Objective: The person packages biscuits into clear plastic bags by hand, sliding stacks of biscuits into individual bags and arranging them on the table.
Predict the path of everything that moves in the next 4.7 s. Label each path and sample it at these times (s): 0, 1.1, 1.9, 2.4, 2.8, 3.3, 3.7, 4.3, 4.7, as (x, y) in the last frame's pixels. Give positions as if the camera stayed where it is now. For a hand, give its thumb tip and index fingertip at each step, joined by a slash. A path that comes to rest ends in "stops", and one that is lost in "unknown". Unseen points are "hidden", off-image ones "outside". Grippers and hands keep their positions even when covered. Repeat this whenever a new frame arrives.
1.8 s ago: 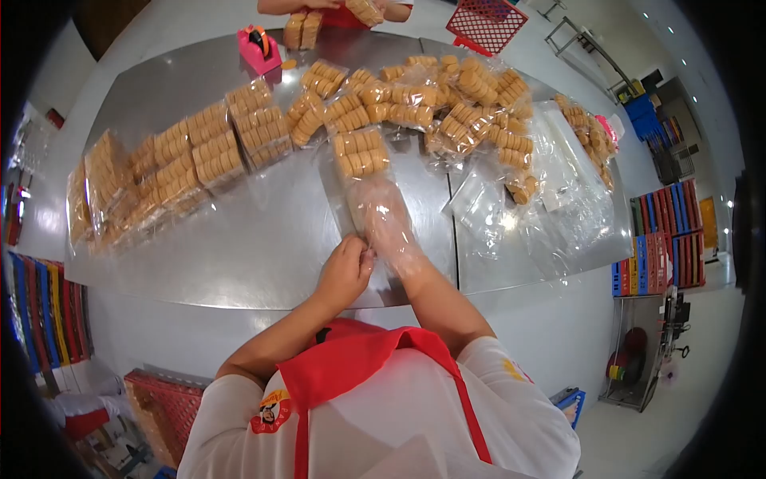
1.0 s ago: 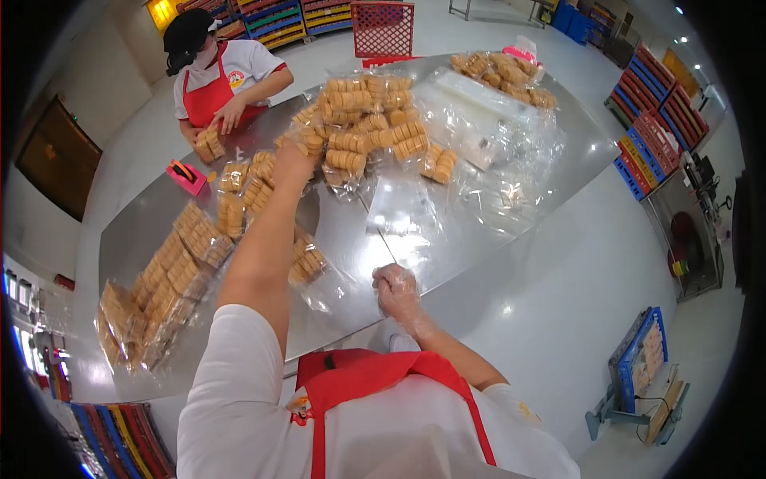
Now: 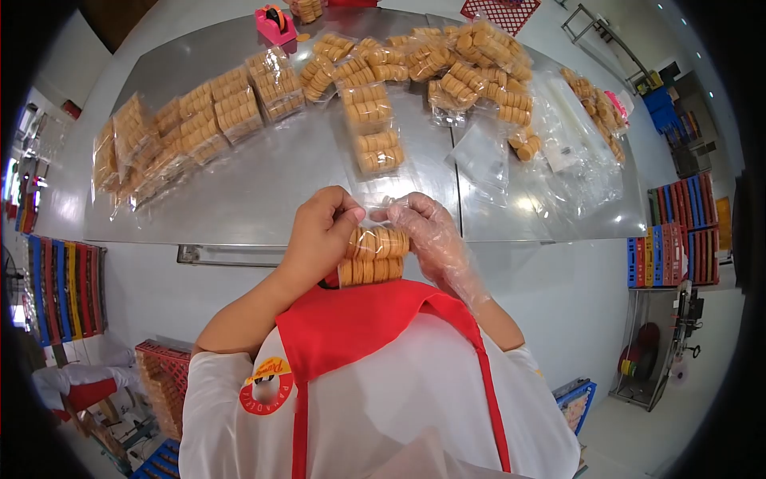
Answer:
large clear bag of biscuit packs: (376, 141) (376, 141) (376, 141) (376, 141) (376, 141) (380, 139) (406, 161) (413, 171) (411, 161)
small wrapped biscuit pack: (373, 255) (368, 272) (351, 267) (418, 214) (445, 264) (415, 221) (423, 185) (423, 199) (409, 177)
left hand: (357, 212)/(350, 214) (337, 233)/(341, 227) (349, 291)/(325, 255) (406, 216)/(401, 227) (400, 222)/(410, 208) (397, 207)/(417, 187) (427, 229)/(446, 206) (436, 246)/(453, 216) (453, 236)/(452, 229)
right hand: (396, 208)/(391, 214) (385, 232)/(372, 232) (359, 259)/(348, 250) (442, 214)/(422, 178) (460, 263)/(444, 244) (424, 217)/(408, 196) (444, 203)/(434, 185) (451, 219)/(433, 203) (425, 200)/(439, 192)

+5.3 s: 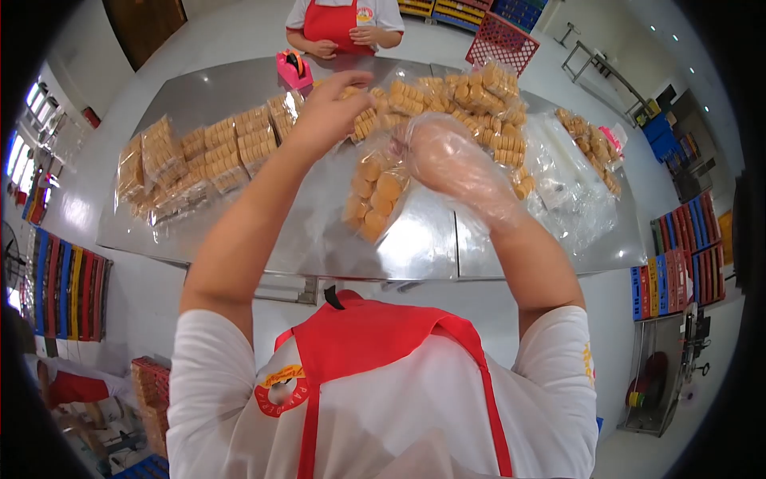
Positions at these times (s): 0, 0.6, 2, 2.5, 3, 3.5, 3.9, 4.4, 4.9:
large clear bag of biscuit packs: (377, 192) (374, 179) (206, 136) (174, 141) (183, 145) stops
small wrapped biscuit pack: (385, 168) (374, 149) hidden hidden hidden hidden hidden hidden hidden
left hand: (374, 113)/(369, 86) (373, 208)/(334, 128) (132, 193)/(116, 163) (119, 170)/(125, 165) (55, 201)/(51, 184) (120, 346)/(84, 334) (482, 192)/(485, 163) (461, 203)/(463, 199) (460, 197)/(463, 189)
right hand: (393, 148)/(400, 141) (471, 101)/(455, 87) (194, 132)/(206, 117) (158, 127)/(179, 121) (245, 175)/(254, 174) (431, 231)/(426, 233) (449, 238)/(442, 240) (452, 233)/(445, 234) (482, 221)/(487, 209)

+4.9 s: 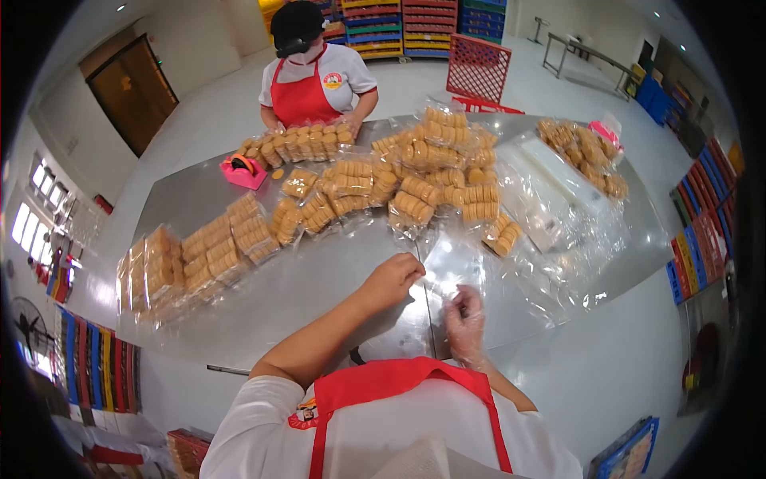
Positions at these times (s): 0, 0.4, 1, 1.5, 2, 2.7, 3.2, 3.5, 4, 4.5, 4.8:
large clear plastic bag: (445, 273) (452, 269) (456, 266) (455, 273) (454, 291) (387, 311) (307, 339) (274, 346) (301, 327) (305, 309) (312, 313)
left hand: (417, 281)/(421, 271) (428, 292)/(431, 283) (442, 276)/(444, 263) (431, 282)/(430, 277) (451, 266)/(444, 262) (329, 281)/(338, 304) (258, 337)/(278, 346) (258, 357)/(261, 359) (298, 337)/(301, 340) (297, 330)/(305, 327) (288, 338)/(293, 313)
right hand: (443, 305)/(450, 288) (445, 298)/(449, 284) (460, 274)/(463, 263) (464, 293)/(465, 281) (463, 270)/(466, 260) (354, 309)/(362, 307) (303, 318)/(297, 320) (254, 328)/(250, 321) (313, 336)/(308, 335) (321, 324)/(322, 330) (322, 327)/(320, 322)

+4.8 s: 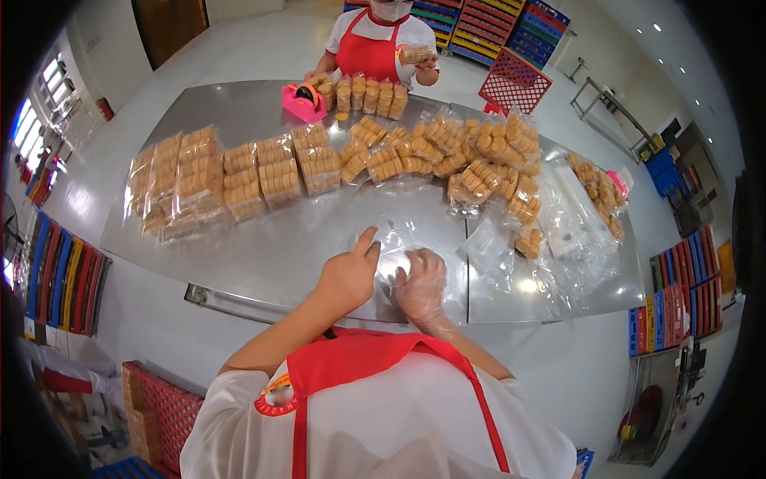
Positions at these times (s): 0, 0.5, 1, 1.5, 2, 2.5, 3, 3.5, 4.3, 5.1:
large clear plastic bag: (393, 251) (402, 228) (404, 255) (405, 284) (377, 269) (386, 245) stops
small wrapped biscuit pack: (353, 162) (353, 162) (353, 162) (353, 162) (353, 162) (353, 162) (361, 154) (375, 305) (370, 315) (368, 328)
left hand: (364, 273)/(375, 248) (445, 291)/(462, 270) (349, 213)/(349, 216) (368, 243)/(368, 247) (329, 234)/(331, 230) (369, 198)/(367, 186) (369, 156)/(368, 152) (376, 269)/(374, 263) (364, 284)/(364, 285) (352, 319)/(359, 309)
right hand: (403, 267)/(405, 261) (366, 232)/(364, 195) (356, 277)/(365, 206) (380, 291)/(377, 253) (390, 292)/(386, 279) (422, 293)/(425, 280) (412, 285)/(413, 270) (399, 266)/(383, 268) (379, 277)/(376, 286) (383, 304)/(366, 306)

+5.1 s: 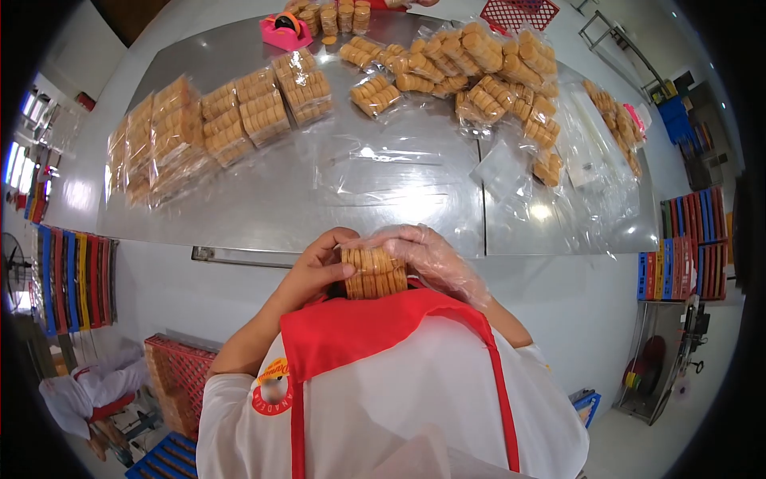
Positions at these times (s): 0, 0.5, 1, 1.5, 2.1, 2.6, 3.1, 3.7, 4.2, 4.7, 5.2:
large clear plastic bag: (383, 171) (383, 171) (394, 171) (379, 158) (375, 145) (424, 155) (482, 148) (409, 184) (406, 185) (415, 184) (415, 184)
small wrapped biscuit pack: (375, 272) (388, 268) (469, 245) (500, 213) (448, 183) (454, 180) (482, 109) (396, 158) (390, 153) stops
left hand: (354, 264)/(362, 252) (374, 251)/(383, 245) (477, 185)/(469, 184) (443, 181)/(441, 177) (423, 184)/(442, 127) (486, 236)/(495, 211) (482, 185)/(439, 95) (395, 190)/(415, 194) (404, 219)/(411, 225) (467, 171)/(459, 167) (478, 114)/(484, 110)
right hand: (390, 244)/(369, 247) (393, 279)/(394, 238) (482, 247)/(482, 216) (516, 224)/(512, 188) (443, 202)/(442, 148) (476, 179)/(463, 160) (477, 132)/(511, 98) (396, 172)/(388, 142) (383, 161)/(376, 136) (488, 268)/(486, 257) (514, 266)/(521, 255)

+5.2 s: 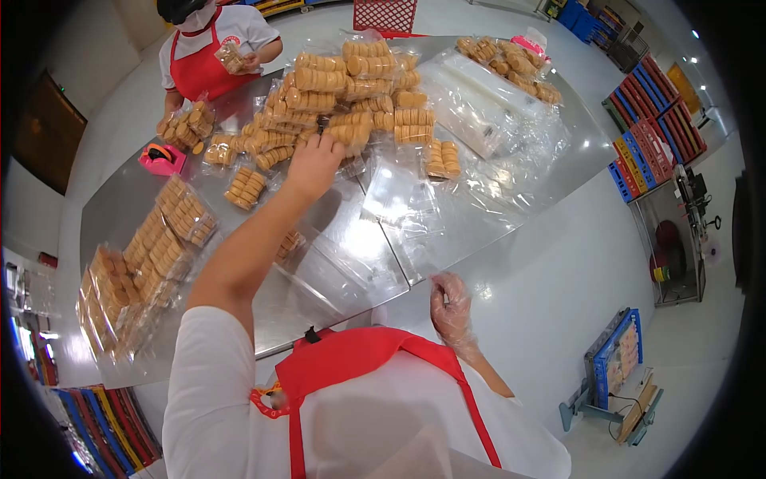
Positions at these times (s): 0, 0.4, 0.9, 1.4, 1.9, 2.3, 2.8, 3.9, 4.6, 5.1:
small wrapped biscuit pack: (347, 132) (299, 309) (252, 362) (225, 383) (208, 400) (190, 409) (205, 401) (218, 398) (221, 391) (226, 376)
left hand: (331, 159)/(335, 151) (281, 257)/(278, 253) (225, 339)/(227, 343) (200, 360)/(202, 365) (181, 379)/(183, 378) (166, 390)/(170, 390) (177, 385)/(182, 383) (195, 379)/(194, 380) (213, 387)/(211, 379) (211, 364)/(228, 350)
right hand: (437, 288)/(435, 276) (328, 267)/(318, 249) (243, 320)/(253, 326) (217, 348)/(218, 349) (194, 376)/(199, 372) (168, 385)/(173, 383) (183, 373)/(191, 376) (204, 369)/(201, 365) (211, 372)/(220, 369) (217, 359)/(222, 353)

